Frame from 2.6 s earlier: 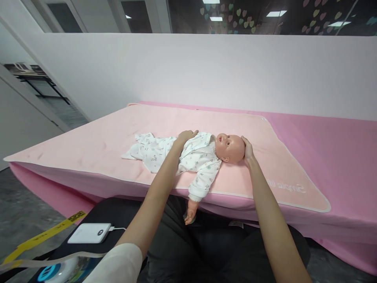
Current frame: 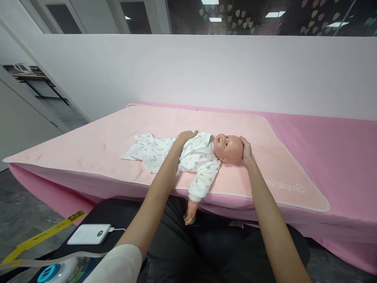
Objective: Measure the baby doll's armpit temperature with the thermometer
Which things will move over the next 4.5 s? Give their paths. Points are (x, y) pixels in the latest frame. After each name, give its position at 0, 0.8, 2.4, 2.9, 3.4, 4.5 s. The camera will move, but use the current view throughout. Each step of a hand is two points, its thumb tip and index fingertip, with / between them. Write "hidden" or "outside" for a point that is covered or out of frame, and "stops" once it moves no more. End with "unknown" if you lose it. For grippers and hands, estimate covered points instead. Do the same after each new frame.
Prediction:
left hand: (198, 132)/(193, 139) (199, 132)/(194, 140) (197, 132)/(193, 139) (198, 132)/(193, 140) (199, 132)/(194, 140) (209, 144)/(206, 146)

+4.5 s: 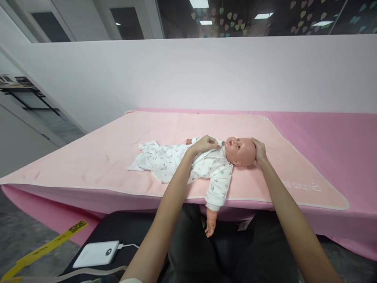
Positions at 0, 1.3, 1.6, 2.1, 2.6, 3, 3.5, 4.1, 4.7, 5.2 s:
glass thermometer with blue end: hidden (213, 115) (210, 109) (218, 112) (223, 117) (215, 124) (211, 120) (257, 179) stops
right hand: (251, 139)/(247, 142) (237, 113)/(231, 122) (235, 109)/(228, 118) (245, 111)/(237, 123) (248, 120)/(239, 121) (242, 125)/(232, 120) (236, 126)/(226, 121) (272, 185)/(267, 181) (217, 153)/(211, 151) (217, 153)/(218, 152)

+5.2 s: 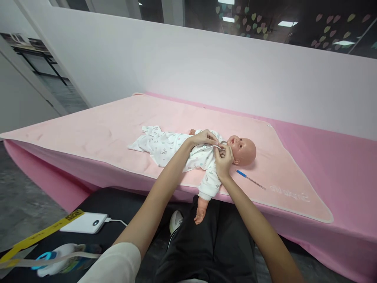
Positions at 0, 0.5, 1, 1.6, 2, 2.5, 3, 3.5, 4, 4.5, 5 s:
left hand: (218, 146)/(218, 145) (218, 146)/(218, 145) (218, 147)/(218, 146) (217, 149)/(218, 146) (217, 146)/(216, 141) (218, 147)/(216, 142) (218, 146)/(214, 142) (218, 146)/(214, 141) (218, 146)/(215, 141) (213, 139)/(210, 137) (201, 142)/(201, 145)
right hand: (217, 148)/(218, 147) (220, 149)/(218, 146) (219, 149)/(216, 148) (219, 148)/(218, 147) (218, 148)/(220, 145) (218, 150)/(220, 145) (220, 150)/(219, 147) (221, 148)/(222, 144) (219, 148)/(220, 145) (207, 148)/(201, 147) (204, 148)/(201, 147)

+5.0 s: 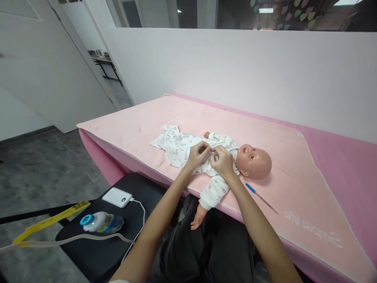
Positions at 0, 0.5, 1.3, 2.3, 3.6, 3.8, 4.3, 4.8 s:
left hand: (211, 148)/(210, 150) (209, 156)/(211, 153) (211, 158)/(212, 155) (211, 159)/(212, 157) (210, 158)/(210, 157) stops

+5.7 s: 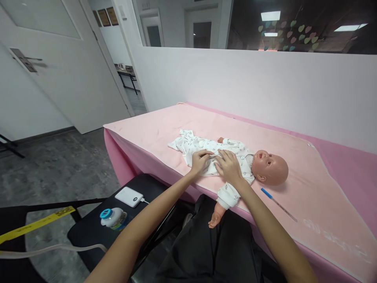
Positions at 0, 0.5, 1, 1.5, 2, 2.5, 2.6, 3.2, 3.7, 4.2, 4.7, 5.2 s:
left hand: (207, 156)/(213, 155) (210, 157)/(214, 159) (216, 162)/(217, 159) stops

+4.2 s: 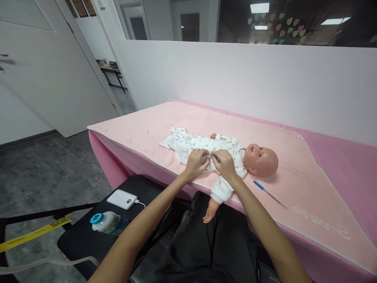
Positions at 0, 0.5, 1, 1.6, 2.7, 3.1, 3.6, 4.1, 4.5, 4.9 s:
left hand: (208, 158)/(208, 157) (207, 158)/(208, 158) (208, 158)/(208, 157) (210, 158)/(209, 156) (208, 158)/(208, 154) (208, 158)/(207, 152) (200, 158)/(204, 155) (204, 153)/(205, 154) (210, 156)/(212, 155) (202, 149)/(202, 150)
right hand: (212, 156)/(210, 157) (212, 156)/(210, 157) (213, 156)/(210, 157) (213, 156)/(210, 156) (213, 156)/(210, 157) (213, 156)/(210, 157) (214, 155)/(211, 156) (216, 154)/(213, 154) (218, 153)/(215, 154) (223, 151)/(220, 151)

